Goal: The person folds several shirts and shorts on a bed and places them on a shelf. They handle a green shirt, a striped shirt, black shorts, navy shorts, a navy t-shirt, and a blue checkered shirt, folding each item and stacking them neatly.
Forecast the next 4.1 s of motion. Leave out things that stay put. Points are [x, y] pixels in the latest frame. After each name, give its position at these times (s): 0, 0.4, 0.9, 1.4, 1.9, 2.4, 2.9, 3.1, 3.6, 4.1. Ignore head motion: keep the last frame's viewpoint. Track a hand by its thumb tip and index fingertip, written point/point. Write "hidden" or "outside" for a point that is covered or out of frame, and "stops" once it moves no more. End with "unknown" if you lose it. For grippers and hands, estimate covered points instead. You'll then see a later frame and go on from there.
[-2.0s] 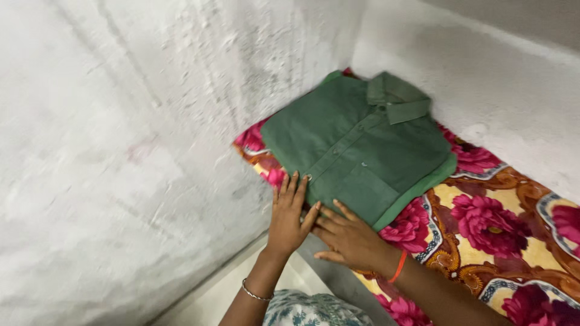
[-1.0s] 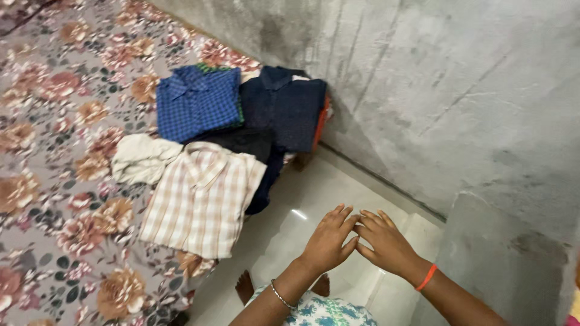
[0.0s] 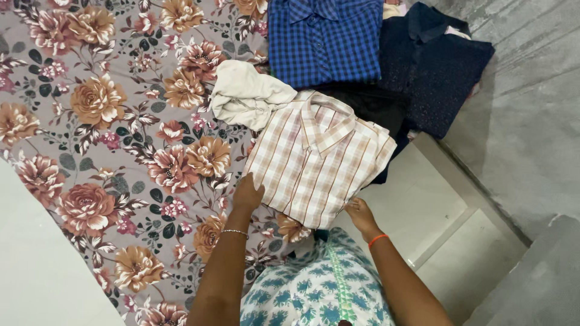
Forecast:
beige and white plaid shirt: [315, 163] [316, 162] [314, 161] [318, 159] [314, 175] [317, 172] [346, 183] [405, 206] outside outside
left hand: [264, 188]/[251, 174] [260, 173]/[247, 161] [267, 170]/[263, 167] [276, 169]/[273, 167] [270, 171]/[268, 172] [285, 158]/[277, 159] [309, 157]/[314, 155] [348, 171]/[353, 167] outside outside
right hand: [345, 205]/[353, 197] [338, 200]/[345, 200] [331, 198]/[337, 199] [335, 195]/[335, 190] [348, 188]/[348, 187] [343, 181]/[346, 180] [379, 202]/[388, 188] [435, 237]/[446, 215] outside outside

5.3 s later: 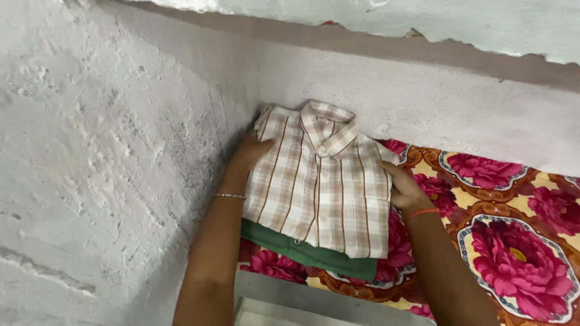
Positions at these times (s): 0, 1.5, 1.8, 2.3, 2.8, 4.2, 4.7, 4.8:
beige and white plaid shirt: [319, 186] [308, 175] [312, 180] [318, 186] [315, 180] [268, 171] [274, 179] [275, 178]
left hand: [273, 139]/[268, 133] [277, 124]/[266, 113] [280, 115]/[277, 103] [283, 105]/[280, 102] [281, 111]/[280, 100] [249, 190]/[227, 159] [249, 195]/[226, 168] [249, 195]/[226, 168]
right hand: [378, 160]/[367, 160] [370, 139]/[364, 132] [377, 135]/[381, 134] [386, 136]/[385, 145] [375, 130]/[393, 115] [271, 253]/[268, 216] [354, 135]/[352, 142] [346, 134]/[348, 141]

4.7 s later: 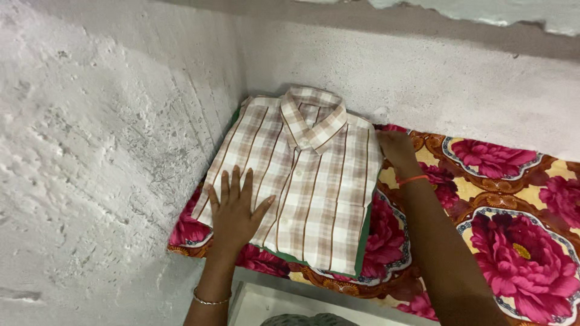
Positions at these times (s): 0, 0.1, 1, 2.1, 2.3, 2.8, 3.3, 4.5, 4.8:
beige and white plaid shirt: [295, 181] [295, 180] [301, 184] [319, 185] [314, 182] [292, 183] stops
left hand: [271, 199]/[248, 171] [272, 200]/[248, 171] [284, 177]/[257, 149] [285, 101]/[280, 95] [288, 100]/[280, 83] [292, 156]/[283, 127] [252, 206]/[233, 172] [250, 312]/[217, 284] outside
right hand: [379, 134]/[377, 142] [370, 133]/[372, 141] [319, 177]/[332, 144] [288, 230]/[294, 195] [284, 233]/[290, 196] [276, 236]/[281, 199] [370, 160]/[380, 152] [262, 292]/[252, 263] outside

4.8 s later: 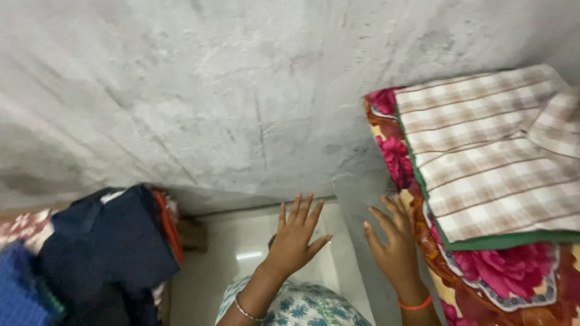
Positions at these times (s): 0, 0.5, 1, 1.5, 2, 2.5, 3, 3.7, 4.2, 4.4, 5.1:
black shorts: [95, 308] [95, 308] [95, 308] [95, 308] outside outside outside outside outside outside outside
left hand: [330, 238]/[321, 202] outside outside outside outside outside outside outside outside outside outside
right hand: [366, 225]/[370, 209] outside outside outside outside outside outside outside outside outside outside

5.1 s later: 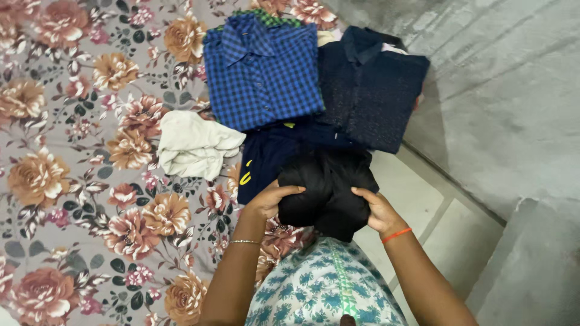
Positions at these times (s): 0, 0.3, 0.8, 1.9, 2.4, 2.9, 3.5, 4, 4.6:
black shorts: [326, 192] [402, 230] outside outside outside outside outside outside outside
left hand: [302, 190]/[308, 177] [370, 218]/[377, 198] outside outside outside outside outside outside outside
right hand: [356, 190]/[348, 182] [430, 236]/[416, 219] outside outside outside outside outside outside outside

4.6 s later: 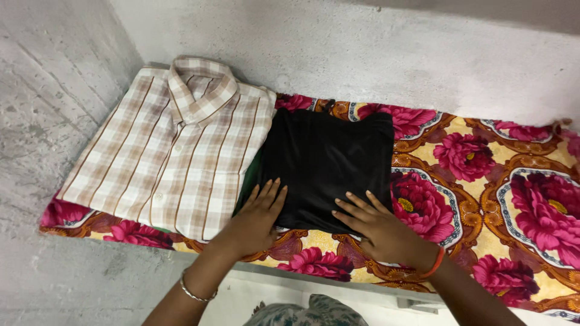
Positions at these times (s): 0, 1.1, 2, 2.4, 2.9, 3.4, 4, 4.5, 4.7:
left hand: [276, 228]/[286, 186] [315, 133]/[299, 115] [299, 223]/[301, 169] [275, 212]/[294, 180] [265, 213]/[289, 184] [301, 210]/[281, 171] [298, 245]/[269, 202] [296, 324]/[256, 288] outside
right hand: [364, 239]/[332, 213] [365, 136]/[376, 117] [328, 219]/[313, 184] [335, 224]/[305, 201] [367, 231]/[335, 207] [323, 231]/[326, 197] [309, 252]/[321, 212] outside/[304, 274] outside

